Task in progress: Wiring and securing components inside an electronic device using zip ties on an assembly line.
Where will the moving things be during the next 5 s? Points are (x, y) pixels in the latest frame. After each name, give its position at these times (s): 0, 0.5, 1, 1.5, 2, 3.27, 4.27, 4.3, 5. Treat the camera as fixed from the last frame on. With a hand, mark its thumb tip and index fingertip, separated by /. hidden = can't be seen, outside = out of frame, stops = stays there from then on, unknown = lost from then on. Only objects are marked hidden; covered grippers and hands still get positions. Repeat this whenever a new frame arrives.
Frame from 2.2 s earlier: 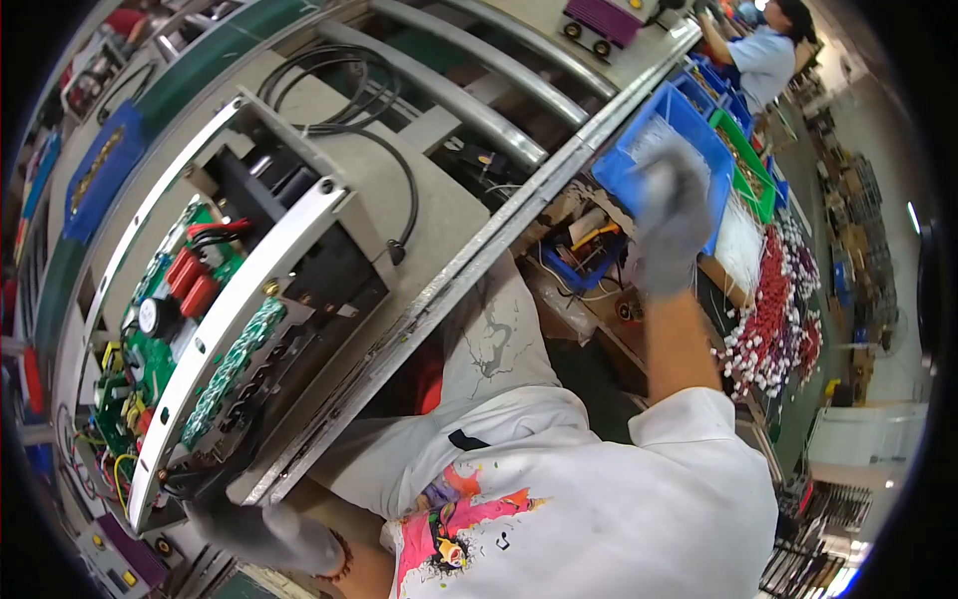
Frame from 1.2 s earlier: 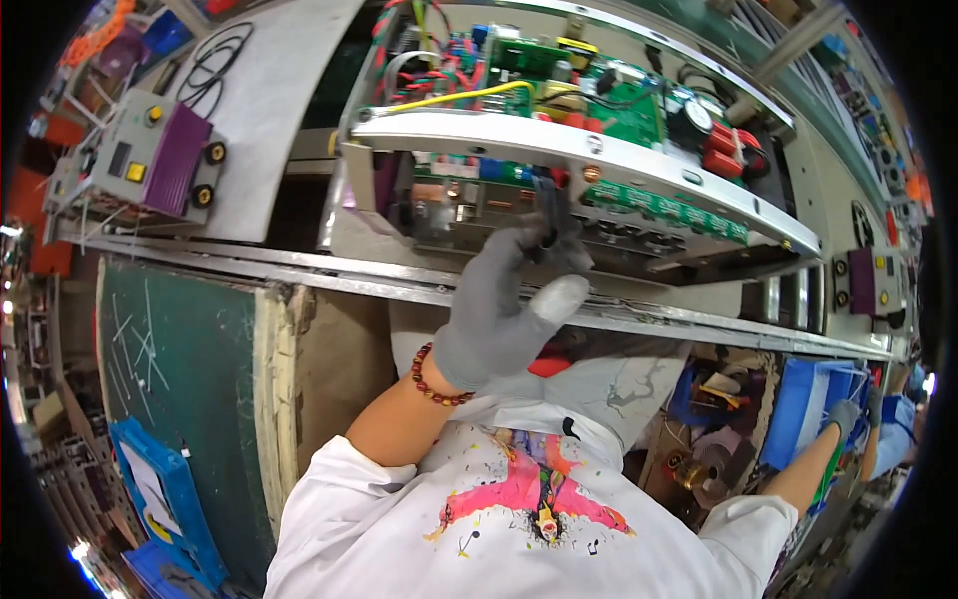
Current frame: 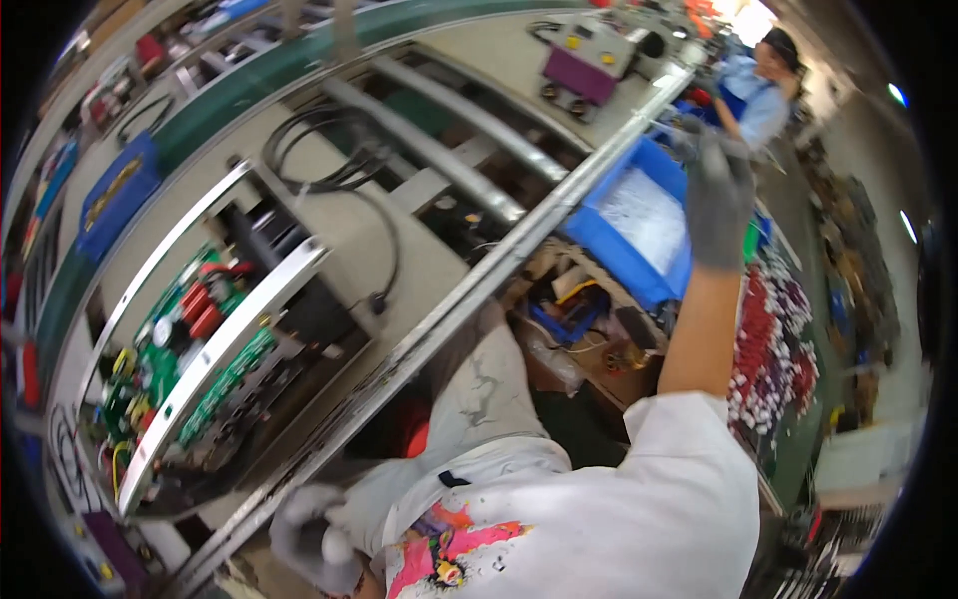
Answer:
white zip tie: hidden (319, 475) (201, 495) (169, 473) hidden (185, 492) (191, 493) (190, 494) (177, 520)
left hand: (355, 543)/(326, 489) (322, 518)/(304, 514) (227, 537)/(223, 532) (186, 478)/(175, 475) (182, 490)/(164, 482) (199, 502)/(183, 493) (209, 501)/(190, 488) (210, 503)/(191, 489) (222, 559)/(184, 544)
right hand: (686, 165)/(680, 155) (327, 490)/(303, 486) (309, 510)/(260, 480) (221, 446)/(148, 441) (172, 428)/(133, 439) (207, 465)/(185, 457) (213, 468)/(200, 471) (212, 469)/(199, 472) (206, 479)/(185, 479)

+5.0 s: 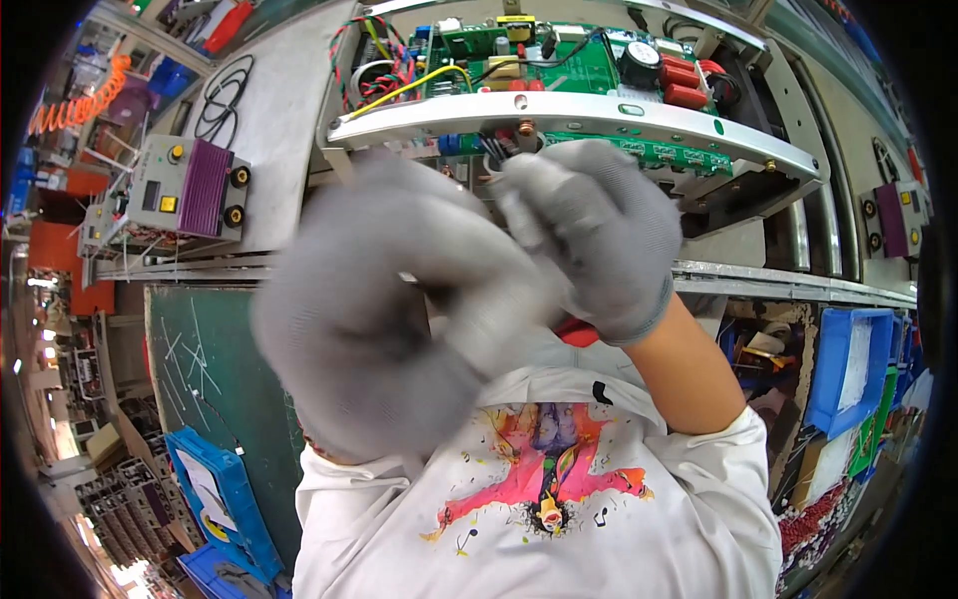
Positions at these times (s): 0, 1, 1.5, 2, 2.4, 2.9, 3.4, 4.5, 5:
white zip tie: (501, 202) (503, 230) (524, 152) (541, 212) stops
white zip tie: hidden hidden hidden hidden hidden hidden (473, 20) (400, 70) (389, 76)
left hand: (513, 297)/(496, 236) (415, 155)/(474, 74) (407, 149)/(467, 78) (361, 173)/(299, 84) (328, 139)/(298, 104) (327, 105)/(354, 74) (331, 118)/(349, 78) (331, 101)/(369, 91) (329, 89)/(373, 77)
right hand: (520, 199)/(516, 175) (521, 180)/(517, 157) (530, 173)/(542, 164) (834, 314)/(848, 302) (852, 368)/(853, 369) (911, 339)/(913, 326) outside/(512, 2) (430, 58)/(415, 70) (444, 73)/(432, 76)

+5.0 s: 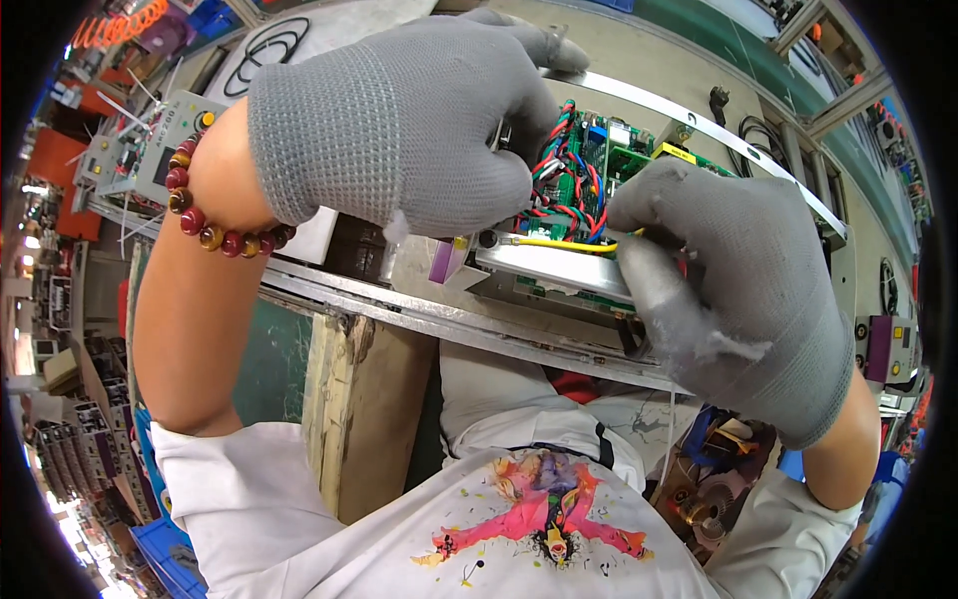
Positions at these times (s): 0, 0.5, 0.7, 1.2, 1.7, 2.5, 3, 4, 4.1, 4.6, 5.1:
white zip tie: (569, 193) (541, 179) (542, 178) (539, 167) (564, 119) (562, 137) (568, 145) (513, 65) (520, 64) (555, 57) (589, 52)
left hand: (468, 152)/(516, 149) (478, 150)/(524, 148) (483, 147)/(507, 140) (498, 140)/(504, 120) (541, 145)/(532, 98) (487, 152)/(516, 125) (510, 155)/(532, 114) (507, 143)/(502, 124) (450, 158)/(453, 137) (434, 232)/(440, 159) (561, 275)/(604, 253)
right hand: (648, 239)/(626, 226) (611, 191)/(600, 173) (612, 201)/(607, 185) (623, 183)/(616, 162) (618, 185)/(596, 163) (614, 165)/(609, 139) (606, 164)/(597, 131) (683, 103)/(682, 122) (628, 121)/(611, 113) (872, 400)/(882, 386) (818, 458)/(816, 460)

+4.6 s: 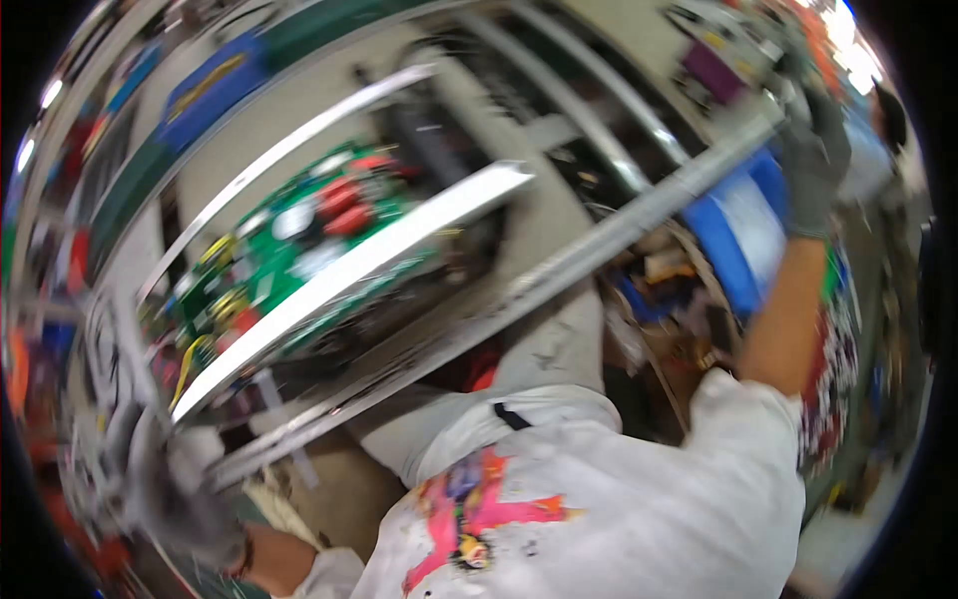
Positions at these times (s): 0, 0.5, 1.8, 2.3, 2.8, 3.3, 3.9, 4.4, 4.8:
white zip tie: (127, 298) (131, 278) stops
white zip tie: hidden hidden (132, 289) (165, 337) (172, 391) (167, 403) (174, 368) (205, 430) (176, 437)
left hand: (165, 421)/(138, 392) (212, 393)/(207, 367) (234, 382)/(211, 372) (275, 399)/(257, 396) (211, 390)/(170, 380) (202, 388)/(173, 376) (222, 394)/(191, 380) (232, 385)/(211, 382) (252, 459)/(200, 443)
right hand: (733, 116)/(735, 93) (764, 203)/(765, 205) (178, 307)/(186, 313) (220, 339)/(215, 336) (202, 364)/(184, 358) (211, 365)/(188, 376) (158, 412)/(145, 367) (195, 419)/(208, 409) (447, 402)/(438, 366)

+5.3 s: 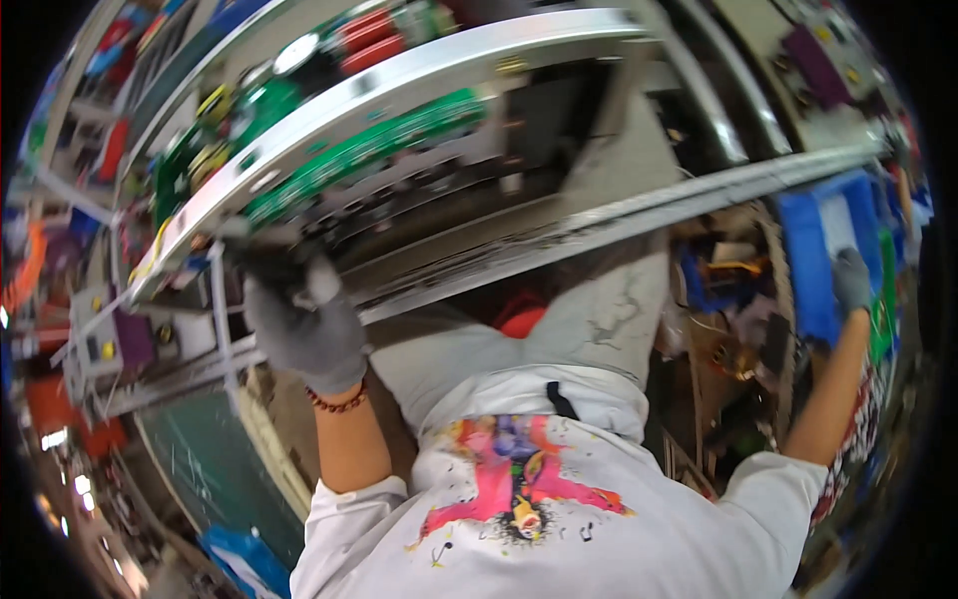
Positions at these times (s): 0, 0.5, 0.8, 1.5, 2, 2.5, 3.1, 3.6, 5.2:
small thin white zip tie: hidden hidden (814, 386) hidden hidden (454, 349) (402, 235) (385, 215) (335, 229)
left hand: (315, 250)/(264, 238) (297, 253)/(233, 239) (279, 234)/(243, 224) (283, 241)/(232, 232) (519, 352)/(531, 315) (445, 369)/(425, 331) (349, 264)/(346, 240) (356, 245)/(349, 232) (343, 264)/(363, 267)
right hand: (838, 255)/(842, 254) (866, 254)/(874, 240) (850, 351)/(848, 351) (875, 400)/(875, 400) (540, 337)/(513, 336) (456, 356)/(437, 329) (366, 235)/(386, 199) (368, 232)/(374, 208) (379, 284)/(361, 272)

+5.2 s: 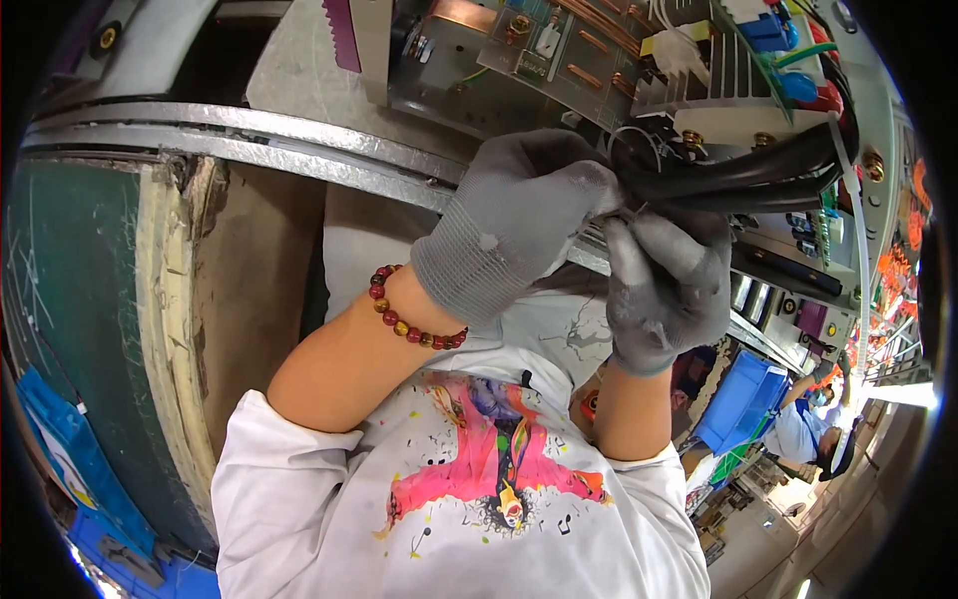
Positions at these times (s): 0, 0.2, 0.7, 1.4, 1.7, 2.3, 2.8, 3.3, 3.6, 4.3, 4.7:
small thin white zip tie: (635, 138) (634, 137) (628, 138) (629, 142) (618, 156) (609, 142) hidden hidden hidden (627, 164) (599, 152)
left hand: (606, 175)/(609, 195) (606, 171)/(607, 192) (593, 183)/(598, 176) (597, 145)/(595, 150) (597, 186)/(593, 201) (603, 176)/(579, 169) (586, 163)/(560, 159) (566, 160)/(551, 146) (562, 171)/(554, 144) (573, 194)/(565, 181) (557, 182)/(551, 161)
right hand: (597, 223)/(639, 215) (594, 211)/(625, 208) (594, 208)/(614, 200) (616, 207)/(627, 194) (620, 226)/(634, 224) (583, 234)/(595, 227) (553, 213)/(554, 197) (541, 213)/(534, 195) (612, 216)/(640, 185) (637, 198)/(670, 184) (623, 192)/(654, 174)

